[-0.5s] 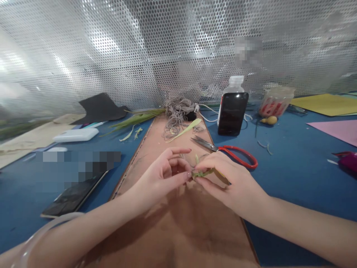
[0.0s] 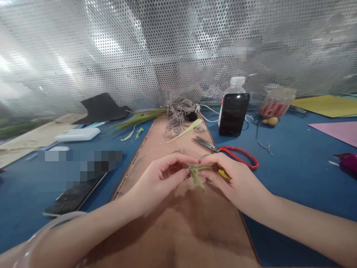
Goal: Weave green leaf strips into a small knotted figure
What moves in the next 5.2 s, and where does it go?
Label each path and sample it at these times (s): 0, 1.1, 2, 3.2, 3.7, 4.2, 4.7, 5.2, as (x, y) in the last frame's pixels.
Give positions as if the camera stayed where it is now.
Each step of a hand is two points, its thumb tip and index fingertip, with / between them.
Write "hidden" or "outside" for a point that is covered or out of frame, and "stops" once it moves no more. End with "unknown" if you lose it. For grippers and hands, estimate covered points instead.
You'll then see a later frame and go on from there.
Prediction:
woven green leaf figure: (196, 173) (192, 168) (192, 168) (196, 177) (197, 178) (192, 179) (196, 180) (198, 182)
left hand: (190, 170)/(199, 164) (191, 176)/(195, 164) (187, 169)/(179, 143) (190, 176)/(189, 154) (191, 181)/(190, 166) (196, 185)/(197, 172) (197, 185)/(196, 182) (198, 188)/(197, 185)
right hand: (204, 171)/(200, 169) (206, 175)/(199, 164) (204, 172)/(194, 172) (205, 182)/(202, 186) (207, 188)/(206, 193) (206, 187)/(200, 189) (197, 167)/(204, 180) (201, 168)/(207, 179)

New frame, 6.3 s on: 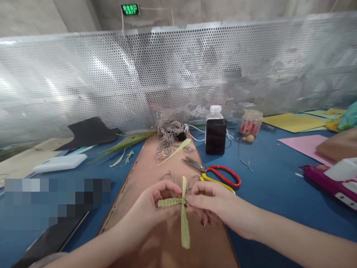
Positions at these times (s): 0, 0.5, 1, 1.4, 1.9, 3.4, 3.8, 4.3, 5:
woven green leaf figure: (183, 203) (182, 204) (176, 216) stops
long pale green leaf strip: (177, 150) (177, 150) (177, 150) (177, 150) (180, 162) (188, 167) stops
short pale green leaf strip: (118, 160) (118, 160) (118, 160) (118, 160) (118, 160) (121, 159) (123, 158) (185, 159) (192, 179)
left hand: (185, 204)/(182, 197) (175, 207)/(180, 209) (159, 176)/(167, 168) (162, 176)/(164, 166) (169, 190)/(180, 180) (121, 162)/(120, 161) (120, 163)/(119, 164) (174, 167)/(171, 170) (178, 190)/(175, 192)
right hand: (188, 198)/(196, 205) (194, 203)/(189, 202) (196, 194)/(189, 195) (193, 204)/(187, 206) (189, 189)/(187, 195) (193, 198)/(187, 198) (194, 201)/(187, 201) (192, 182)/(187, 186) (202, 169)/(207, 183)

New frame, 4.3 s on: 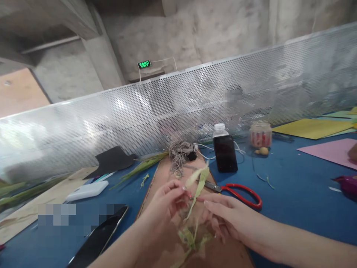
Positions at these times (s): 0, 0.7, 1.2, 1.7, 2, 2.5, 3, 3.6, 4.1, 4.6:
scissors with red and yellow handles: (222, 190) (222, 190) (222, 190) (222, 190) (219, 190) (223, 190) (222, 167) (218, 186) (218, 172) (216, 182)
long pale green leaf strip: (199, 189) (199, 189) (199, 189) (199, 189) (199, 189) (199, 189) (190, 162) (202, 172) (207, 169) (207, 169)
short pale green leaf strip: (194, 177) (202, 197) (202, 189) (200, 192) (189, 189) (184, 185) (178, 181) (174, 183) (170, 178) (164, 173)
left hand: (184, 186)/(182, 190) (190, 211)/(187, 213) (194, 209)/(192, 213) (192, 210)/(189, 213) (177, 201)/(174, 205) (172, 196)/(168, 200) (168, 194)/(163, 198) (166, 193)/(161, 199) (167, 187)/(164, 191) (163, 187)/(161, 189)
right hand: (202, 201)/(199, 206) (211, 186)/(219, 202) (208, 209)/(211, 207) (206, 204)/(204, 204) (218, 194)/(219, 192) (246, 199)/(239, 195) (220, 178)/(232, 173) (217, 188)/(226, 191) (218, 166)/(223, 190) (213, 182)/(220, 199)

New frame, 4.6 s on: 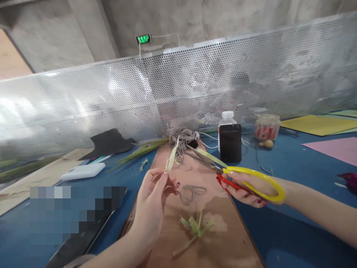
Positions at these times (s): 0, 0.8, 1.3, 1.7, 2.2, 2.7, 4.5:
scissors with red and yellow handles: (222, 172) (222, 168) (222, 169) (222, 172) (217, 177) (204, 172) (205, 171)
short pale green leaf strip: (171, 159) (187, 167) (188, 168) (185, 170) (185, 177) (175, 156) hidden
left hand: (169, 174)/(166, 175) (176, 182)/(173, 186) (175, 183)/(172, 187) (173, 182)/(169, 186) (171, 164)/(182, 172) (182, 158)/(188, 160) (183, 161)/(186, 158)
right hand: (221, 172)/(227, 189) (221, 168)/(223, 185) (221, 168)/(225, 186) (218, 173)/(225, 187) (215, 177)/(219, 190) (201, 178)/(199, 183) (203, 179)/(200, 184)

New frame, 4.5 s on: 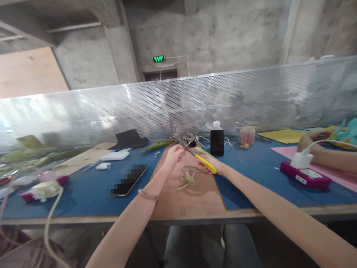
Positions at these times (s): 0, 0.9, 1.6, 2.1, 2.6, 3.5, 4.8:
scissors with red and yellow handles: (197, 157) (200, 158) (206, 162) (215, 160) (215, 160) (215, 160) (206, 165)
right hand: (195, 160)/(194, 164) (199, 157)/(198, 157) (205, 156)/(205, 153) (181, 155)/(182, 152) (181, 152)/(181, 151) (188, 150)/(188, 149) (194, 151)/(194, 149)

